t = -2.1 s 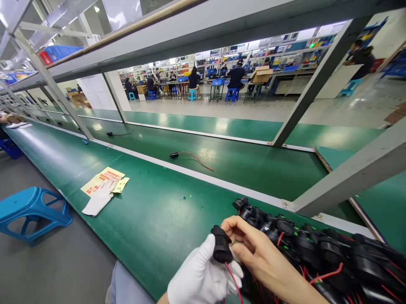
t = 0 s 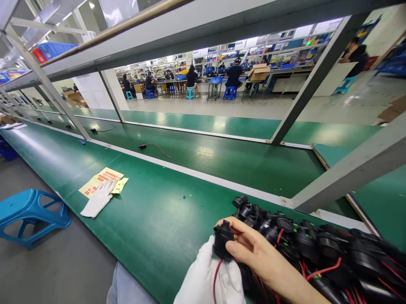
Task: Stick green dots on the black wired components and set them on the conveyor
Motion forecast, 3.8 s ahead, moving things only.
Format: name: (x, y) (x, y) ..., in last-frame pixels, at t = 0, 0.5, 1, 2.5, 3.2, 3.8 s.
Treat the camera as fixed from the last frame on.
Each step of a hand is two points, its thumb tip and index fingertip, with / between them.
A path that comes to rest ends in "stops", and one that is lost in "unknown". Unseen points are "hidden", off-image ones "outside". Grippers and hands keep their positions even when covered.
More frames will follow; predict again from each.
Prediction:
black pump with red and black wires: (223, 240) (162, 184) (114, 140) stops
black pump with red and black wires: hidden (228, 243) (228, 243) (175, 242) (179, 247) (200, 248)
left hand: (212, 234)/(237, 266) (153, 231)/(169, 231) unknown

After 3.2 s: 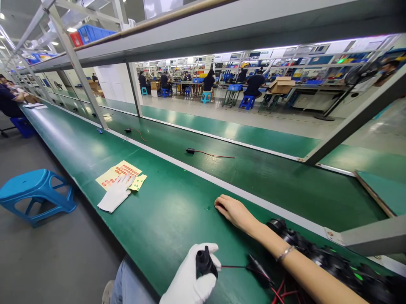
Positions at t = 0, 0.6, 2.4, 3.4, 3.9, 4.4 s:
black pump with red and black wires: (205, 263) (236, 273) (264, 292) (271, 259) (268, 270) (280, 273)
green dot sticker: hidden (251, 278) (275, 297) (276, 276) (276, 267) hidden
left hand: (217, 276)/(215, 250) (264, 303)/(246, 282) outside (259, 247)/(296, 277) (293, 293)/(273, 269) (282, 288)/(261, 249)
right hand: (217, 204)/(217, 208) (250, 268)/(258, 285) outside (276, 265)/(270, 253) (280, 294)/(280, 257) (285, 281)/(278, 253)

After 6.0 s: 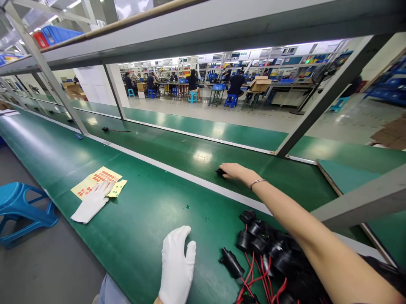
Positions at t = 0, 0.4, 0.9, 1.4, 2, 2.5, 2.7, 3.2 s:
black pump with red and black wires: (221, 172) (164, 165) stops
black pump with red and black wires: (232, 263) (230, 260) outside (204, 294) (214, 294) (210, 277) (211, 280) (203, 279)
left hand: (189, 243)/(188, 230) (192, 244)/(194, 233) (218, 295)/(236, 278) (215, 301)/(218, 279) (221, 295)/(230, 295) (197, 253)/(228, 279) (195, 253)/(223, 285) (213, 298)/(211, 263)
right hand: (216, 167)/(221, 170) (230, 257)/(232, 246) outside/(211, 289) (220, 300)/(219, 284) (222, 299)/(217, 287) (213, 280)/(213, 270) (216, 274)/(213, 270) (219, 295)/(213, 262)

